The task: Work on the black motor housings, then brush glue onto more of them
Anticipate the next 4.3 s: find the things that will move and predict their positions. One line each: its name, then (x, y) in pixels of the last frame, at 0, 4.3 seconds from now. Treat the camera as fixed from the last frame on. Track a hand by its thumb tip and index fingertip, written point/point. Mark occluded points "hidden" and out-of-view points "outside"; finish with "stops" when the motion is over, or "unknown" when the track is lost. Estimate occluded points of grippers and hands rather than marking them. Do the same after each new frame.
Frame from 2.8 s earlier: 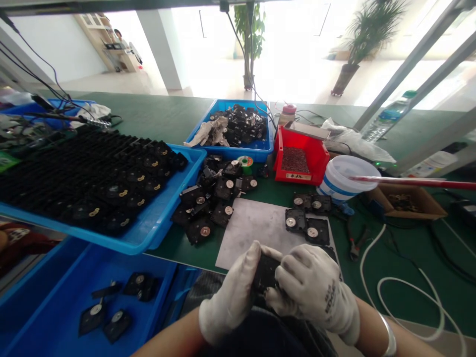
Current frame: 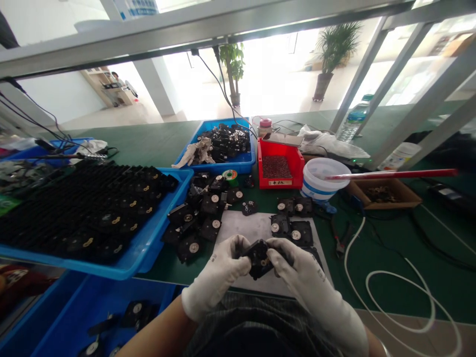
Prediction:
black motor housing: (259, 259) (347, 189)
left hand: (256, 262)/(251, 257) (353, 193)/(340, 187)
right hand: (269, 250)/(262, 249) (376, 253)/(394, 225)

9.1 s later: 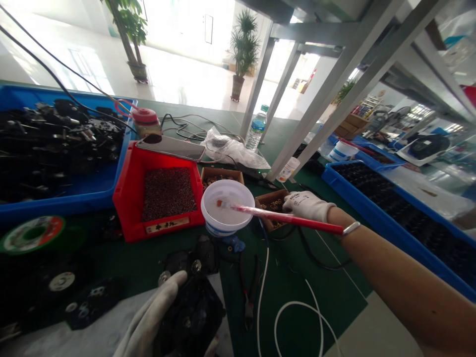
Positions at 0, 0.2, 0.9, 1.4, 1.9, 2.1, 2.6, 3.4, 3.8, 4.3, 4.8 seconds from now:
black motor housing: hidden hidden (192, 316) (193, 323) (207, 348) (205, 352) (211, 346) (211, 343) (207, 330) (196, 322) (204, 339)
right hand: (286, 217)/(287, 212) (286, 212)/(288, 209) (278, 209)/(280, 206) (290, 245)/(286, 243) (232, 306)/(226, 303) (232, 309)/(228, 306) (281, 246)/(274, 242) (288, 204)/(291, 204) (258, 294)/(264, 265) outside (229, 312)/(224, 308)

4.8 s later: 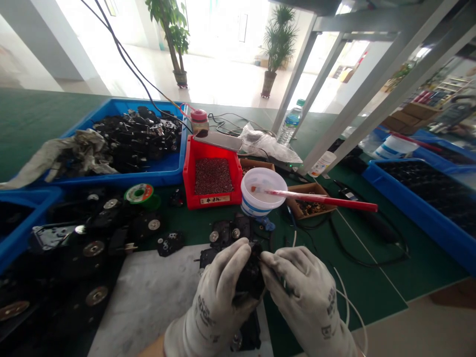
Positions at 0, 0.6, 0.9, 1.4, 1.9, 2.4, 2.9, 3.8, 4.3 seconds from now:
black motor housing: (249, 272) (251, 274) (250, 273) (251, 276) (253, 281) (250, 274) (250, 267) (243, 263) hidden
left hand: (248, 278)/(247, 251) (251, 280)/(249, 250) (248, 280)/(249, 250) (247, 283)/(250, 253) (259, 288)/(242, 250) (254, 278)/(252, 258) (251, 278)/(251, 279) (241, 273)/(245, 271) unknown
right hand: (267, 260)/(263, 256) (268, 263)/(263, 259) (267, 262)/(264, 259) (266, 264)/(264, 264) (284, 270)/(275, 254) (271, 259)/(263, 239) (273, 254)/(267, 236) (319, 209)/(315, 208) (296, 198)/(299, 195)

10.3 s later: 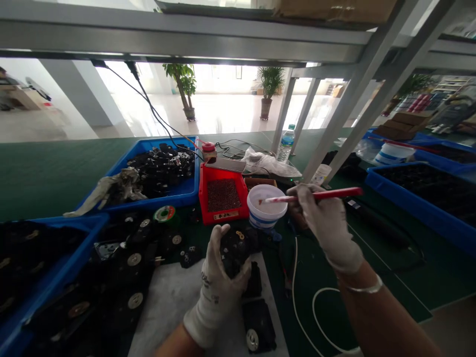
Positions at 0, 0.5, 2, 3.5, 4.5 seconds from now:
black motor housing: (237, 248) (238, 251) (234, 253) (233, 246) (199, 319)
red-handled glue brush: (312, 195) (323, 270) (332, 265) (342, 224) (308, 216)
left hand: (242, 252)/(218, 225) (243, 256)/(224, 226) (238, 252)/(224, 234) (237, 251)/(218, 224) (199, 331)/(176, 292)
right hand: (295, 184)/(290, 195) (330, 278)/(322, 283) (335, 239)/(320, 253) (328, 213)/(329, 220) (285, 300)/(285, 280)

